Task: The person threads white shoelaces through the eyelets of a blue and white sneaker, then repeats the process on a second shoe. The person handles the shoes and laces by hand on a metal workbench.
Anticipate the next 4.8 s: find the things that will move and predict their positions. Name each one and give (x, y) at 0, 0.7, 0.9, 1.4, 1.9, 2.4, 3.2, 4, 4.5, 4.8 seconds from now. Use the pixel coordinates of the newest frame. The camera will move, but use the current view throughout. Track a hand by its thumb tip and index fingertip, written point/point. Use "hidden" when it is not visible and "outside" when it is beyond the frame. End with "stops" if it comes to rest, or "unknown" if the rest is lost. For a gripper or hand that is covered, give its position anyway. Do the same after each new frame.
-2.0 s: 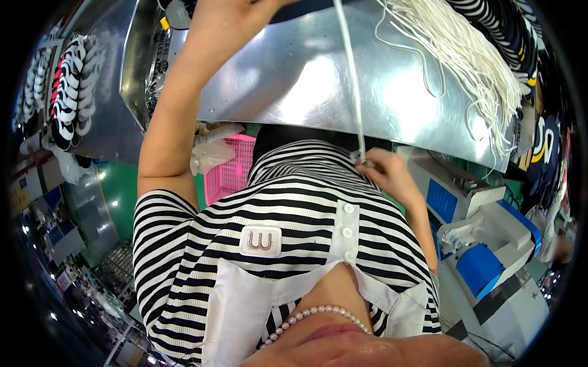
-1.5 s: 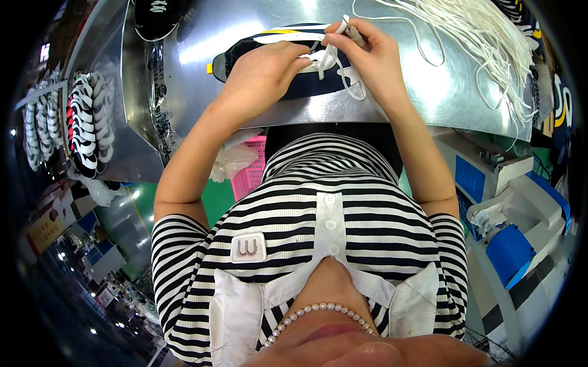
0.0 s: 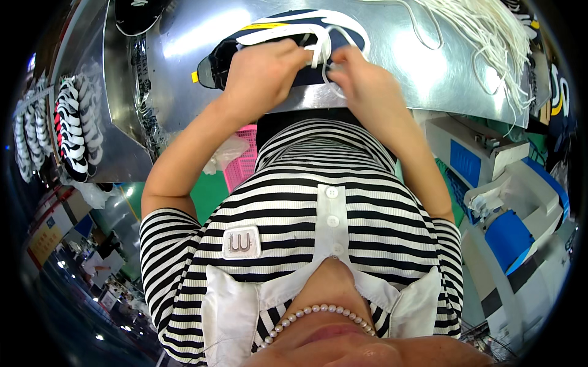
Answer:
navy, white and yellow sneaker upper: (289, 48) (267, 45) (275, 43) (281, 45) (316, 46) (304, 28) (301, 25) (304, 28) (322, 29) (312, 27)
white shoelace: (326, 50) (292, 93) (301, 85) (302, 89) (210, 47) (312, 29) (311, 33) (203, 25) (420, 51) (378, 39)
small metal awl: hidden (375, 34) (380, 33) (377, 39) (410, 47) (382, 33) (347, 24) (372, 28) (426, 37) (378, 30)
left hand: (292, 70)/(305, 57) (310, 61)/(309, 64) (293, 44)/(295, 43) (278, 36)/(276, 32) (100, 87)/(98, 89) (284, 16)/(283, 14) (284, 18)/(287, 16) (92, 72)/(90, 73) (335, 29)/(334, 26) (342, 13)/(341, 8)
right hand: (333, 74)/(340, 64) (342, 44)/(361, 28) (349, 42)/(364, 32) (349, 44)/(360, 36) (385, 46)/(390, 42) (359, 28)/(374, 26) (329, 25)/(348, 12) (360, 21)/(362, 15) (400, 25)/(389, 19) (347, 23)/(340, 23)

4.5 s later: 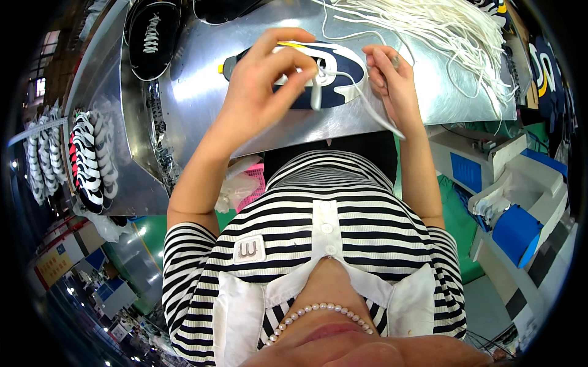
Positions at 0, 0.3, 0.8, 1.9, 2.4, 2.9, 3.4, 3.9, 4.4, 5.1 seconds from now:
navy, white and yellow sneaker upper: (299, 75) (294, 73) (283, 76) (287, 81) (284, 82) (284, 86) (291, 87) (294, 83) (294, 87) (295, 97)
white shoelace: (345, 84) (329, 81) (317, 85) (321, 108) (321, 98) (293, 74) (309, 86) (309, 93) (311, 94) (317, 95)
small metal awl: (393, 61) (351, 65) (333, 66) hidden hidden hidden hidden hidden hidden (331, 53)
left hand: (309, 74)/(308, 71) (316, 57)/(315, 52) (304, 58)/(300, 74) (304, 83)/(307, 87) (305, 80)/(303, 70) (202, 102)/(200, 89) (299, 97)/(290, 83) (305, 104)/(299, 93) (305, 108)/(300, 102) (308, 114)/(294, 86)
right hand: (369, 56)/(359, 52) (323, 64)/(319, 64) (311, 71)/(321, 53) (314, 83)/(317, 73) (312, 57)/(313, 51) (323, 47)/(324, 38) (323, 102)/(323, 86) (317, 102)/(324, 91) (318, 94)/(315, 87) (314, 60)/(315, 53)

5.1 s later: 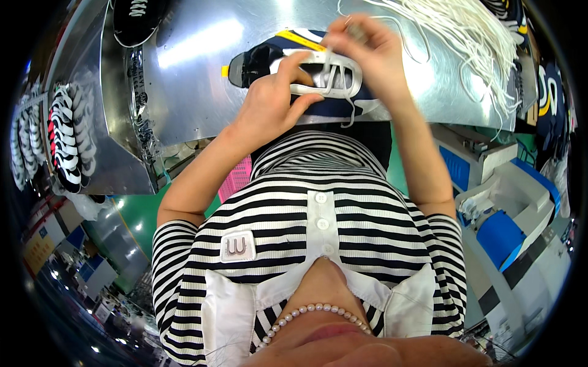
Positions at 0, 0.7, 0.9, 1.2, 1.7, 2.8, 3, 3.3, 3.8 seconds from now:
navy, white and yellow sneaker upper: (303, 73) (292, 76) (292, 73) (293, 74) (303, 64) (330, 24) (310, 36) (304, 48) (304, 49)
white shoelace: (333, 75) (320, 83) (317, 81) (323, 76) (328, 64) (353, 67) (335, 60) (335, 50) (339, 45)
small metal awl: (356, 32) hidden hidden hidden (380, 52) (355, 110) (349, 123) (368, 48) hidden
left hand: (315, 94)/(304, 60) (305, 69)/(295, 49) (303, 74)/(301, 50) (297, 66)/(293, 41) (297, 68)/(285, 42) (328, 62)/(334, 43) (317, 56)/(318, 40) (319, 60)/(319, 47) (329, 66)/(313, 53)
right hand: (336, 36)/(337, 28) (329, 76)/(334, 67) (319, 69)/(328, 57) (335, 69)/(347, 59) (356, 53)/(367, 52) (363, 86)/(332, 91) (329, 125)/(321, 122) (342, 44)/(341, 37) (345, 48)/(355, 39)

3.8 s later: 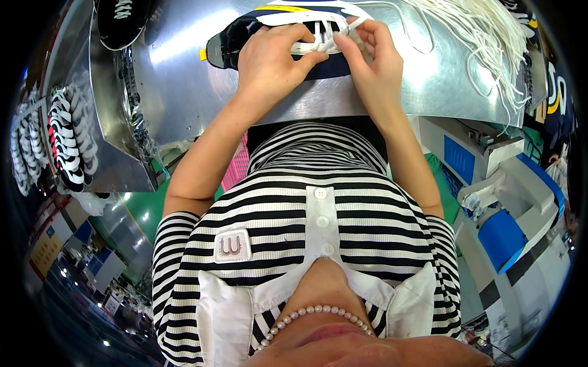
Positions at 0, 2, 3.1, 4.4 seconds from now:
navy, white and yellow sneaker upper: (294, 40) (298, 56) (284, 62) (291, 57)
white shoelace: (331, 35) (336, 58) (317, 67) (315, 55)
left hand: (321, 58)/(304, 43) (306, 82)/(309, 71) (305, 57)/(286, 29) (302, 51)/(288, 20)
right hand: (338, 38)/(349, 27) outside (324, 55)/(332, 44) (352, 44)/(357, 33)

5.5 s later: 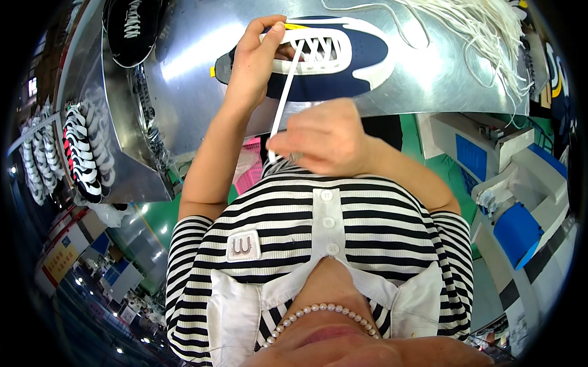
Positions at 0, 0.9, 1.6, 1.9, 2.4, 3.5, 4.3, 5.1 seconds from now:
navy, white and yellow sneaker upper: (308, 57) (298, 63) (294, 60) (298, 59) (304, 77) (295, 82) (286, 86) (292, 87)
white shoelace: (294, 69) (320, 62) (316, 58) (321, 56) (332, 74) (332, 80) (306, 91) (297, 103)
small metal awl: hidden (346, 78) (358, 58) (363, 50) (371, 37) (372, 57) (368, 65) hidden
left hand: (283, 27)/(288, 22) (301, 74)/(298, 61) (310, 75)/(302, 62) (317, 88)/(315, 70) (318, 103)/(310, 93) (336, 82)/(327, 79) (314, 102)/(313, 92) (286, 81)/(282, 71)
right hand: (287, 136)/(277, 134) (319, 75)/(323, 77) (331, 86)/(340, 86) (323, 77)/(331, 80) (354, 35)/(357, 25) (358, 54)/(356, 48) (350, 61)/(352, 56) (328, 98)/(320, 91)

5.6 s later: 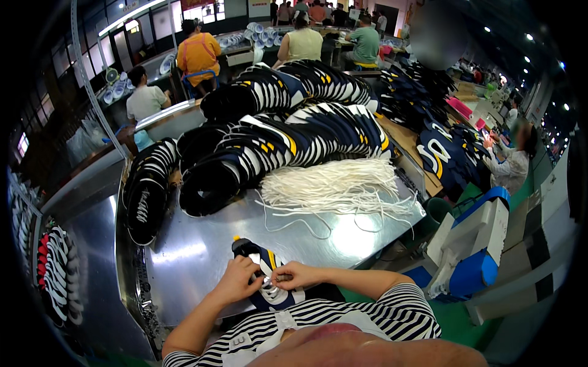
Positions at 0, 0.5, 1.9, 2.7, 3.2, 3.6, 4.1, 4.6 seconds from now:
navy, white and yellow sneaker upper: (268, 275) (265, 279) (145, 209) (144, 217) stops
white shoelace: (272, 286) (268, 286) (143, 212) (142, 214) (142, 214) (142, 214) (142, 214) hidden
navy, white and yellow sneaker upper: hidden hidden hidden (208, 240) (238, 251) (230, 270) (240, 258) (240, 262)
white shoelace: hidden hidden (273, 212) (277, 291) (281, 266) (271, 284) (268, 291) (272, 287)
left hand: (260, 281)/(258, 275) (259, 284)/(260, 275) (163, 205)/(163, 195) (208, 249)/(198, 237) (242, 259)/(236, 249) (233, 246)/(239, 255) (246, 248)/(258, 249) (253, 254)/(256, 253)
right hand: (278, 288)/(274, 287) (277, 283)/(274, 283) (265, 204)/(270, 201) (283, 249)/(279, 253) (273, 253)/(271, 257) (254, 247)/(254, 255) (261, 253)/(262, 255) (261, 259)/(265, 260)

